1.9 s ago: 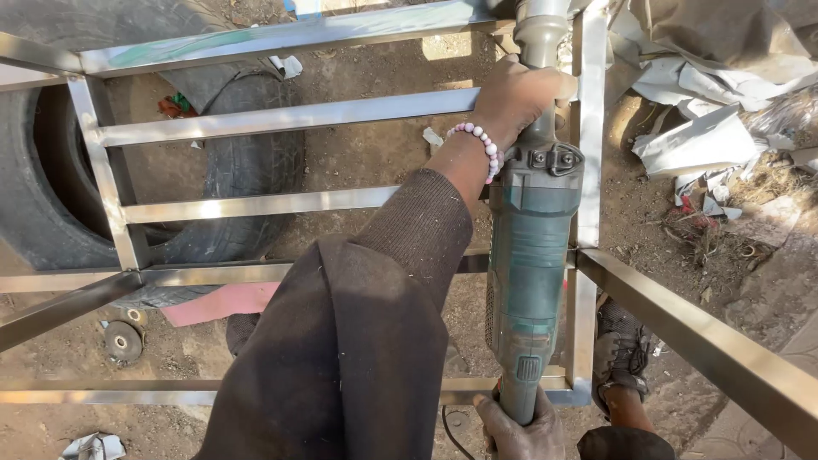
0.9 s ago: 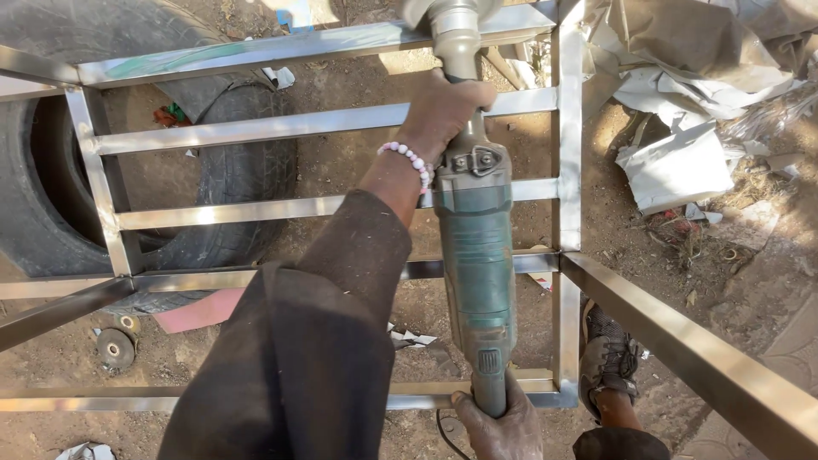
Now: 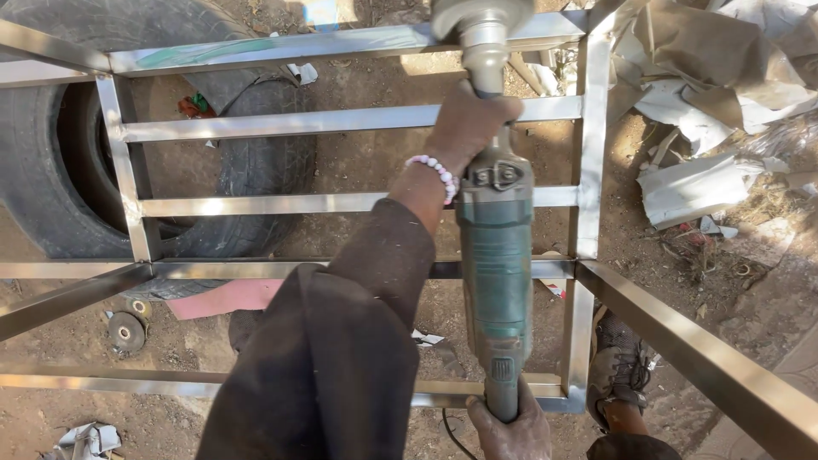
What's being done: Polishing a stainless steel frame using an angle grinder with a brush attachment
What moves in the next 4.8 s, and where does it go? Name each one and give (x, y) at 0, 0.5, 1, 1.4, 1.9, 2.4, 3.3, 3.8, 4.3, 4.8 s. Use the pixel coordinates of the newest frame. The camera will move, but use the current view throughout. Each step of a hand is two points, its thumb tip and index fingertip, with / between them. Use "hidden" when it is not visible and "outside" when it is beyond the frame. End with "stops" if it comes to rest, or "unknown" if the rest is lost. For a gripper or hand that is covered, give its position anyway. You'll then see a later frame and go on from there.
teal grinder with black brush wheel: (495, 215) (438, 217) (460, 222) (453, 213) (481, 211) (327, 215) (189, 187) (271, 209) (194, 196) (415, 217)
left hand: (519, 116)/(509, 108) (455, 116)/(441, 106) (476, 122)/(463, 110) (471, 112)/(454, 102) (508, 122)/(500, 114) (314, 113)/(302, 109) (167, 109)/(162, 107) (246, 116)/(240, 122) (179, 116)/(172, 114) (409, 118)/(393, 109)
right hand: (454, 397)/(483, 368) (450, 398)/(472, 378) (437, 400)/(454, 378) (450, 400)/(470, 380) (444, 399)/(458, 396) (348, 381)/(375, 353) (271, 343)/(281, 333) (300, 384)/(318, 371) (269, 366)/(280, 356) (401, 394)/(421, 382)

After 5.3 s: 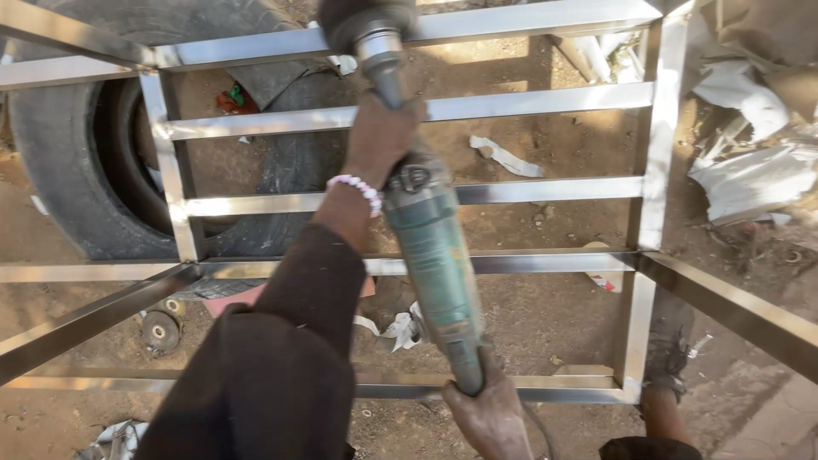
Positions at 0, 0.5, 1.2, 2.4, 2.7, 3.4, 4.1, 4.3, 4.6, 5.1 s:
teal grinder with black brush wheel: (419, 207) (549, 202) (485, 197) (332, 208) (257, 207) (279, 201) (387, 207) (483, 206) (618, 207) (448, 199)
left hand: (425, 106)/(407, 102) (570, 101)/(544, 90) (492, 87)/(472, 92) (316, 113)/(306, 107) (234, 119)/(226, 122) (246, 115)/(238, 115) (368, 108)/(349, 108) (487, 96)/(456, 94) (655, 96)/(611, 91) (441, 92)/(419, 91)
right hand: (450, 390)/(464, 350) (533, 388)/(540, 373) (511, 375)/(520, 360) (384, 375)/(395, 351) (340, 361)/(352, 350) (347, 352)/(356, 334) (427, 378)/(437, 363) (493, 385)/(504, 378) (567, 388)/(578, 385) (464, 378)/(478, 374)

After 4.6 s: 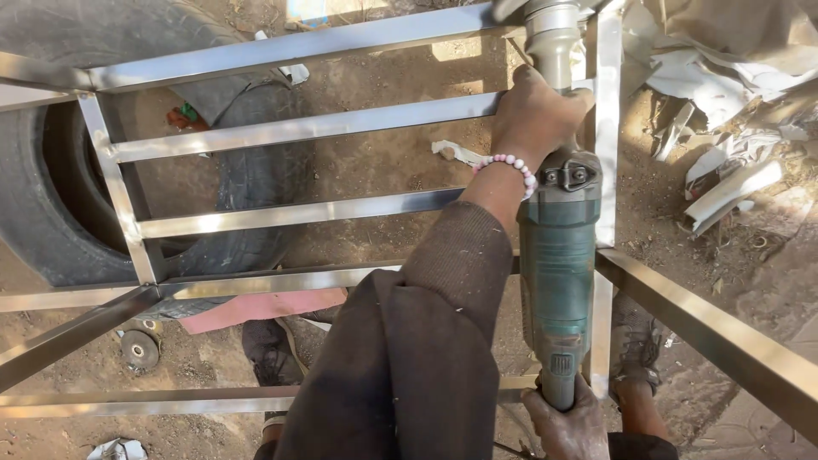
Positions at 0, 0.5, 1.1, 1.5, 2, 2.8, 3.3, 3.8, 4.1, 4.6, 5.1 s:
teal grinder with black brush wheel: (560, 210) (390, 211) (205, 213) (397, 204) (555, 209) (189, 234) (489, 286) (526, 270) (337, 290) (165, 281) (371, 267)
left hand: (580, 99)/(544, 94) (366, 107)/(352, 104) (168, 123)/(163, 123) (379, 100)/(356, 97) (563, 103)/(539, 95) (161, 155)/(148, 150) (487, 202)/(461, 186) (532, 190)/(507, 169) (305, 210)/(298, 204) (130, 210)/(126, 209) (352, 178)/(334, 174)
right hand: (524, 392)/(536, 388) (420, 388)/(436, 383) (280, 375)/(290, 355) (426, 384)/(440, 370) (524, 388)/(537, 383) (288, 396)/(302, 388) outside/(475, 459) (466, 448)/(476, 437) outside/(384, 447) (271, 431)/(282, 411) (412, 459)/(426, 436)

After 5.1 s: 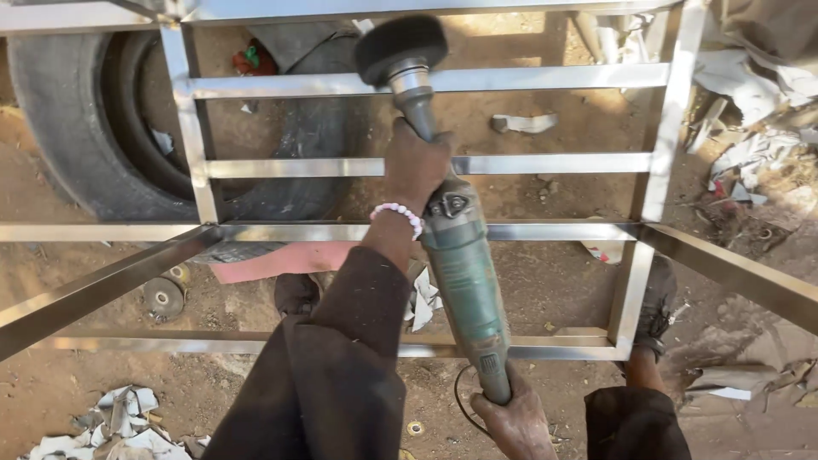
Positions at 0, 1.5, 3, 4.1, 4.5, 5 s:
teal grinder with black brush wheel: (451, 222) (649, 253) (489, 324) outside outside outside
left hand: (449, 136)/(424, 133) (693, 177)/(659, 157) (435, 278)/(408, 275) outside outside outside
right hand: (475, 396)/(482, 379) (567, 404)/(569, 399) (661, 402)/(668, 362) outside outside outside

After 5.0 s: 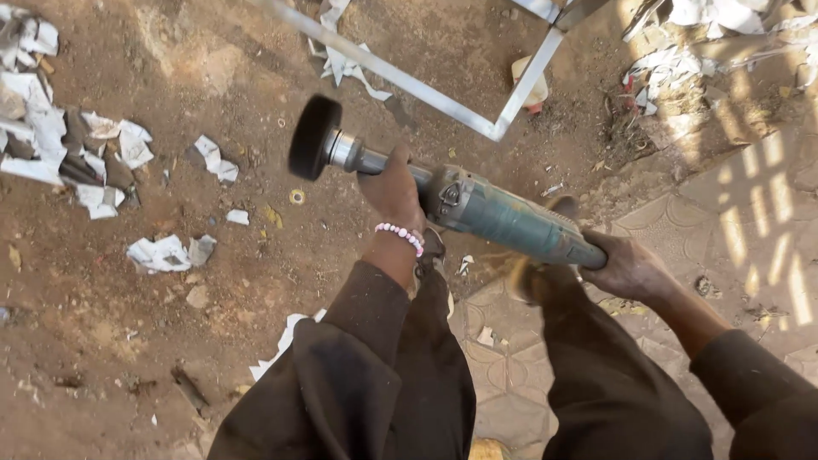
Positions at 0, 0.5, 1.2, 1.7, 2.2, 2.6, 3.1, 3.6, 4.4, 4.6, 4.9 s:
teal grinder with black brush wheel: (460, 202) (541, 217) (660, 153) (668, 116) (658, 129) (599, 184) (652, 144) (702, 90) (689, 97) (650, 139) (643, 146)
left hand: (412, 149)/(389, 151) (514, 168)/(479, 177) (637, 111)/(602, 117) (643, 68)/(617, 77) (637, 78)/(607, 86) (565, 154)/(550, 156) (620, 102)/(599, 108) (659, 54)/(645, 61) (647, 57)/(631, 67) (612, 103)/(598, 106) (603, 110)/(586, 116)
right hand: (575, 275)/(576, 241) (635, 288)/(624, 257) (754, 240)/(754, 227) (762, 199)/(753, 188) (749, 214)/(749, 206) (728, 234)/(722, 227) (772, 229)/(767, 213) outside (801, 193)/(799, 183) (800, 187)/(798, 178) (802, 187)/(809, 176)

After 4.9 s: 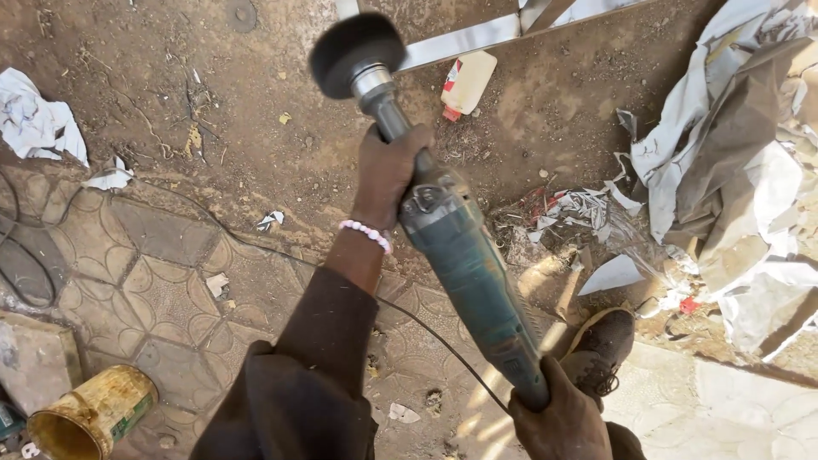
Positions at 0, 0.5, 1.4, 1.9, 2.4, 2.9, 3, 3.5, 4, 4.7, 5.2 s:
teal grinder with black brush wheel: (440, 220) (439, 226) (493, 217) (510, 213) (517, 214) (523, 216) (523, 215) (422, 230) (526, 209) (490, 214) (456, 218)
left hand: (436, 136)/(420, 129) (430, 141)/(415, 137) (485, 120)/(469, 118) (517, 121)/(504, 114) (526, 121)/(511, 115) (534, 119)/(513, 117) (532, 119)/(511, 115) (417, 141)/(402, 138) (536, 112)/(516, 115) (496, 124)/(481, 119) (459, 133)/(439, 125)
right hand: (516, 396)/(532, 390) (514, 394)/(529, 384) (529, 396)/(542, 378) (533, 396)/(546, 376) (531, 399)/(542, 376) (534, 401)/(543, 374) (530, 401)/(540, 373) (496, 388)/(510, 363) (533, 391)/(550, 375) (531, 385)/(545, 360) (530, 387)/(544, 343)

